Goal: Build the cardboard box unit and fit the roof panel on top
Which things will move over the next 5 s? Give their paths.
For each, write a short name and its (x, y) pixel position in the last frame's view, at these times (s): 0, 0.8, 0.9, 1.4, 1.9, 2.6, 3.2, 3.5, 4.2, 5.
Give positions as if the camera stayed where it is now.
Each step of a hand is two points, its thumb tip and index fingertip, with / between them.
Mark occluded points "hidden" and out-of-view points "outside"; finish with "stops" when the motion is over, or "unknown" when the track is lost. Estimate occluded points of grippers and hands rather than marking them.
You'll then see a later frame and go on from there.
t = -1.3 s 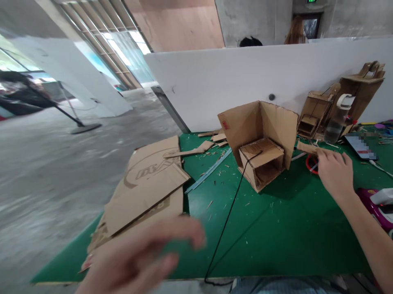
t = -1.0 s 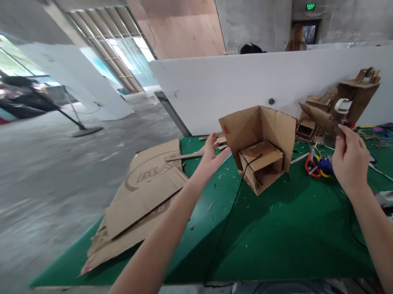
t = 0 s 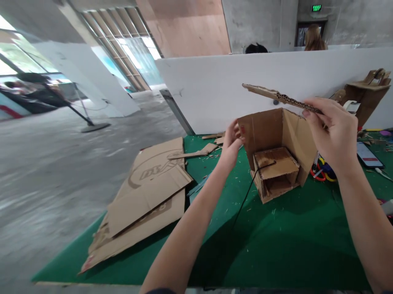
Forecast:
square cardboard roof panel with hole: (284, 99) (273, 114) (274, 113) (264, 74) (284, 102) (279, 116) (275, 119) (274, 119) (266, 120) (261, 124)
open cardboard frame with two walls and base: (276, 140) (285, 145) (285, 145) (285, 145) (285, 145) (285, 145) (285, 145) (278, 146) (276, 149) (277, 145)
left hand: (245, 136)/(240, 120) (236, 124)/(245, 103) (237, 124)/(244, 102) (221, 114)/(153, 58) (252, 129)/(270, 129) (253, 133)/(250, 114) (241, 123)/(235, 106) (246, 122)/(246, 124) (259, 124)/(258, 126) (258, 125)/(255, 123)
right hand: (308, 113)/(297, 100) (299, 129)/(284, 121) (299, 130)/(285, 122) (297, 136)/(293, 98) unknown

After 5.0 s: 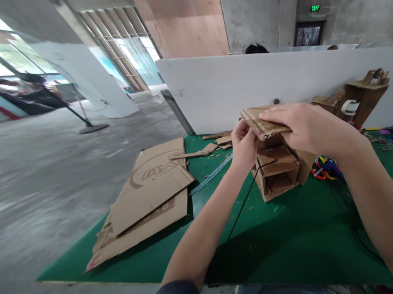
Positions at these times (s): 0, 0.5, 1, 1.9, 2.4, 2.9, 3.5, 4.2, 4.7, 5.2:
square cardboard roof panel with hole: (264, 123) (264, 124) (264, 124) (261, 120) (275, 115) (278, 114) (278, 115) (275, 116) stops
open cardboard frame with two walls and base: (279, 144) (279, 143) (278, 144) (277, 141) (280, 141) (292, 143) (292, 143) (299, 148) stops
left hand: (261, 124)/(257, 122) (264, 125)/(258, 126) (266, 125)/(259, 124) (248, 122)/(249, 110) (244, 123)/(248, 112) (271, 146)/(281, 150) (293, 132)/(296, 131) (296, 129)/(299, 128) (294, 127)/(301, 125) (291, 127)/(295, 117)
right hand: (283, 131)/(259, 125) (281, 130)/(261, 125) (283, 131)/(262, 126) (270, 131)/(259, 122) (306, 118)/(290, 106) (316, 116)/(297, 112) (314, 117)/(295, 111) (309, 120)/(295, 115) (310, 123)/(293, 110) (310, 121)/(291, 113)

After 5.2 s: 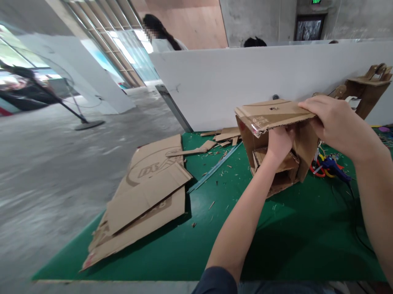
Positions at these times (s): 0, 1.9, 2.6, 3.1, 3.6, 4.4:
square cardboard roof panel with hole: (274, 114) (275, 117) (284, 117) (286, 118) (285, 117) (283, 118)
open cardboard frame with two walls and base: (298, 146) (293, 144) (286, 147) (301, 147) (298, 146) (299, 143)
right hand: (312, 118)/(291, 110) (314, 129)/(294, 111) (318, 129)/(315, 104) (263, 134)/(256, 130) (257, 128)/(255, 132) unknown

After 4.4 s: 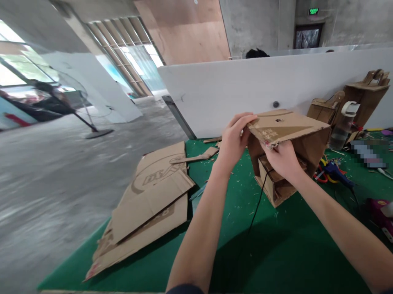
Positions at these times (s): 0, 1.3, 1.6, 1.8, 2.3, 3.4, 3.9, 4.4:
open cardboard frame with two walls and base: (299, 149) (293, 155) (291, 154) (281, 155) (281, 153) (282, 170) stops
small cardboard box with black string: (278, 180) (282, 176) (282, 175) (280, 175) (281, 174) (278, 169) (282, 160) (281, 160)
left hand: (248, 126)/(258, 118) (247, 133)/(257, 122) (247, 131)/(254, 121) (245, 131)/(253, 122) (243, 134)/(257, 123) (239, 132)/(257, 121) (244, 131)/(260, 122) (244, 132)/(260, 122)

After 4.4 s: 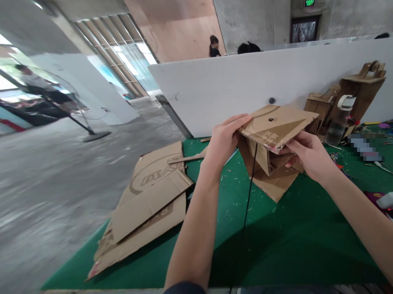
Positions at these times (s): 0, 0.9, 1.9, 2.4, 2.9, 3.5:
open cardboard frame with two walls and base: (274, 167) (274, 167) (274, 167) (270, 152) (269, 155) (261, 152)
small cardboard box with black string: (274, 156) (272, 163) (274, 169) (274, 171) (274, 174) (271, 174)
right hand: (280, 137)/(277, 138) (277, 148)/(275, 147) (304, 104)/(299, 105) (295, 111)/(288, 112) (306, 132)/(293, 115) (306, 124)/(286, 116)

